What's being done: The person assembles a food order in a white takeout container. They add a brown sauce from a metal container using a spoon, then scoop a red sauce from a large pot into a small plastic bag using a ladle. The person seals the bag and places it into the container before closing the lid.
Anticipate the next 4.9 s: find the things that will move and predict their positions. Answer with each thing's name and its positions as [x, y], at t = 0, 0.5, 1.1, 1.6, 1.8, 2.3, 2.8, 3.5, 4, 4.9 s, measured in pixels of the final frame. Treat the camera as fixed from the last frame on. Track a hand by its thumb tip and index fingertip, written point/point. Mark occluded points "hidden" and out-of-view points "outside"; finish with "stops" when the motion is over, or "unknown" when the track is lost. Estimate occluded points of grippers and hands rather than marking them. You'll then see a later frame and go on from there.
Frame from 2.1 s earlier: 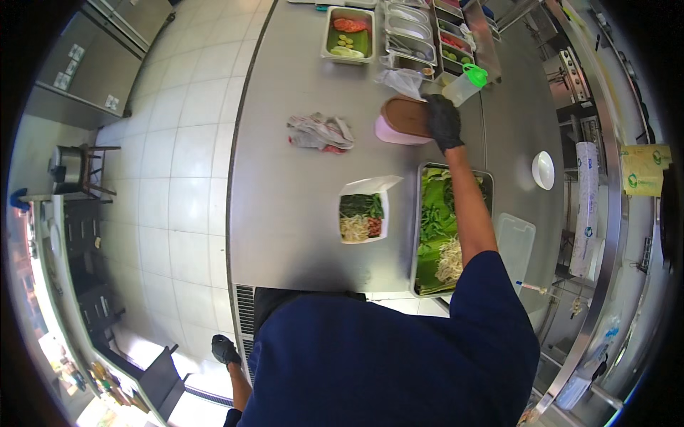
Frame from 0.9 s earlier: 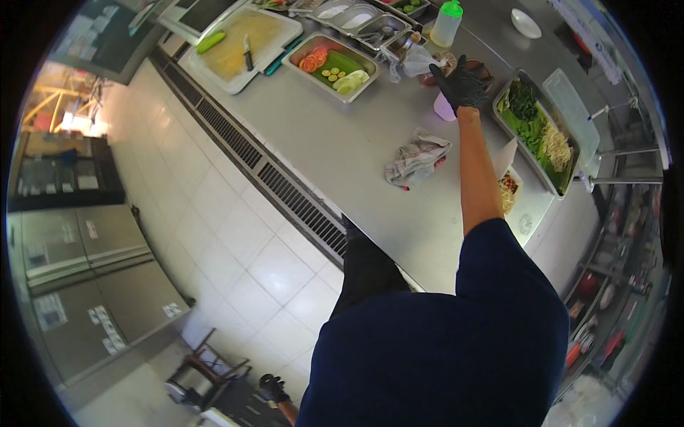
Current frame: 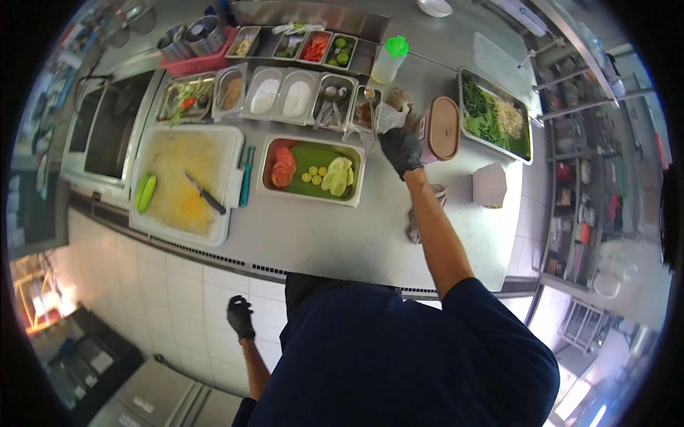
small metal container of brown sauce: [366, 110] [372, 104] [376, 100] [401, 229] [437, 265] [491, 274] [513, 254] [532, 244] [523, 248] [514, 248]
metal spoon: [371, 109] [371, 109] [379, 108] [409, 229] [451, 262] [498, 282] [525, 264] [549, 253] [538, 256] [521, 260]
left hand: [242, 300]/[241, 296] [199, 250]/[202, 248] [251, 172]/[253, 169] [384, 216]/[400, 204] [421, 275]/[426, 242] [474, 274]/[474, 264] [491, 239]/[501, 244] [518, 245]/[516, 238] [507, 253]/[505, 239] [496, 231]/[503, 233]
right hand: [378, 134]/[387, 129] [378, 121]/[378, 125] [384, 130]/[383, 131] [425, 243]/[426, 242] [458, 261]/[461, 255] [490, 286]/[492, 278] [520, 272]/[525, 263] [540, 261]/[545, 254] [533, 262]/[529, 257] [516, 264]/[513, 258]

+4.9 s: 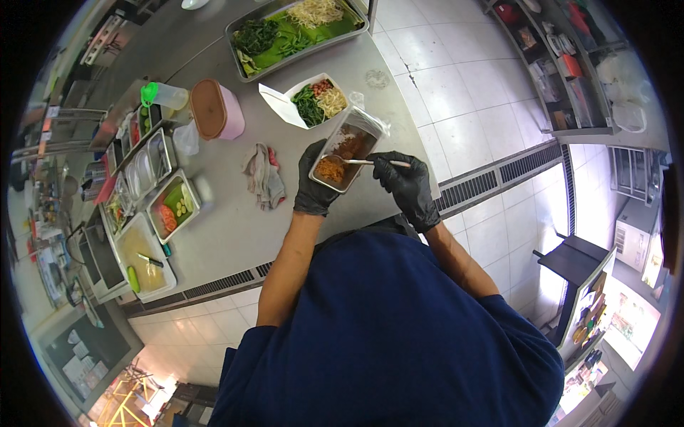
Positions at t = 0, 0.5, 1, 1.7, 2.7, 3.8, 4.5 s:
small metal container of brown sauce: [347, 149] [346, 142] [344, 134] [341, 135] [341, 132] [342, 120] [345, 130]
metal spoon: [358, 161] [361, 140] [358, 132] [355, 128] [364, 147] [368, 143] [368, 124]
left hand: [316, 146]/[343, 137] [332, 145]/[342, 131] [356, 154]/[347, 128] [324, 140]/[339, 127] [338, 143]/[336, 122] [317, 123]/[336, 113] [324, 135]/[345, 123]
right hand: [377, 164]/[371, 159] [378, 149]/[371, 140] [377, 146]/[368, 136] [377, 145]/[365, 132] [389, 156]/[376, 146] [392, 138]/[381, 142] [394, 114]/[385, 120]

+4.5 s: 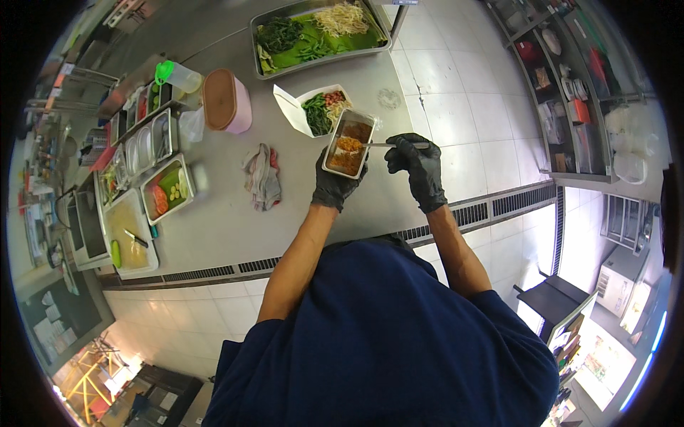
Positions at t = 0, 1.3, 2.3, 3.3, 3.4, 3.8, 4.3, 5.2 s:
small metal container of brown sauce: [349, 144] [311, 189] [329, 164] [310, 197] [308, 198] [306, 199] [249, 232] [209, 110]
metal spoon: [374, 144] [349, 130] [349, 181] [352, 95] [352, 93] [318, 187] [273, 226] [189, 125]
left hand: [328, 146]/[350, 138] [309, 198]/[310, 183] [307, 163]/[325, 157] [293, 202]/[307, 193] [291, 203]/[305, 193] [299, 199]/[313, 187] [265, 238]/[262, 216] [163, 217]/[169, 218]
right hand: [401, 139]/[392, 143] [377, 125]/[366, 125] [371, 175]/[361, 179] [364, 98]/[357, 93] [371, 101]/[363, 95] [324, 185]/[325, 165] [263, 214]/[259, 205] [217, 120]/[221, 114]

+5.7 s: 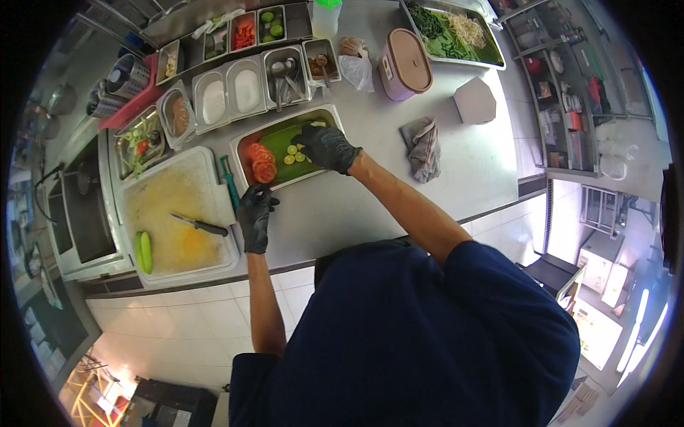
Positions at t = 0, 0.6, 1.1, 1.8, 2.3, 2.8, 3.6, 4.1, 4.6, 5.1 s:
white takeout box: [474, 101] [474, 101] [474, 101] [474, 101] [474, 116] [510, 206] [544, 297] [554, 318] [544, 342] [530, 354]
small lime half: hidden hidden [456, 148] [461, 91] [463, 103] [506, 193] [539, 293] [549, 318] [537, 343] [524, 356]
left hand: [266, 194]/[267, 190] [257, 182]/[255, 183] [297, 186]/[297, 187] [379, 209]/[375, 212] [438, 167]/[429, 162] [489, 193]/[486, 191] [547, 278]/[539, 280] [558, 305]/[551, 307] [547, 333]/[540, 334] [543, 343]/[540, 340]
right hand: [297, 151]/[291, 142] [264, 154]/[266, 150] [458, 153]/[454, 150] [477, 102]/[476, 98] [478, 131]/[475, 131] [505, 221]/[502, 221] [474, 298]/[466, 293] [511, 332]/[508, 331] [536, 347]/[533, 345] [523, 357]/[522, 358]

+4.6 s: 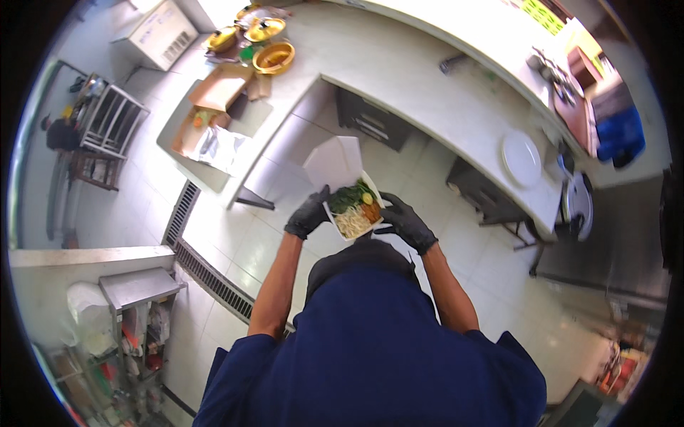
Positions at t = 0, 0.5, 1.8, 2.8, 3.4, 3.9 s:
white takeout box: [354, 207] [381, 86] hidden [391, 37] stops
small lime half: [368, 197] [395, 95] hidden hidden hidden hidden
red-printed pack of plastic bags: hidden hidden hidden [346, 67] [335, 54] [330, 57]
left hand: [324, 183]/[340, 185] [339, 94]/[338, 97] [281, 59]/[290, 63] [331, 51]/[335, 58] [332, 46]/[336, 48] [326, 51]/[328, 52]
right hand: [381, 212]/[378, 196] [401, 107]/[401, 98] [299, 19]/[305, 19] [359, 71]/[361, 70] [343, 54]/[345, 53] [336, 45]/[337, 42]

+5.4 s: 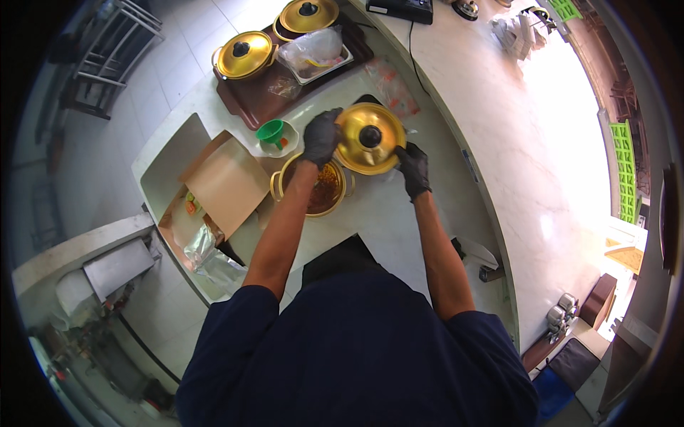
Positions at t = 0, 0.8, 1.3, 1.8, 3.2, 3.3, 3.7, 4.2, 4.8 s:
small clear plastic bag: hidden [431, 247] [420, 257] [403, 273] [352, 253] [350, 251] [345, 248] [336, 239] [356, 239]
gold lid with black knob: [370, 138] [448, 208] [449, 180] [450, 188] stops
square metal pan of red sauce: [368, 141] [392, 191] [378, 202] [382, 206] stops
left hand: [337, 125]/[340, 110] [357, 184]/[360, 171] [342, 190]/[347, 176] [393, 260]/[397, 239] [341, 253]/[339, 251] [341, 251]/[340, 248] [315, 243]/[318, 237] [300, 223]/[299, 225] [350, 244]/[349, 238]
right hand: [397, 148]/[395, 144] [441, 234]/[440, 232] [433, 208]/[437, 207] [416, 285]/[414, 259] [355, 258]/[352, 237] [361, 252]/[357, 233] [374, 248]/[369, 233] [369, 237]/[366, 221] [352, 250]/[355, 231]

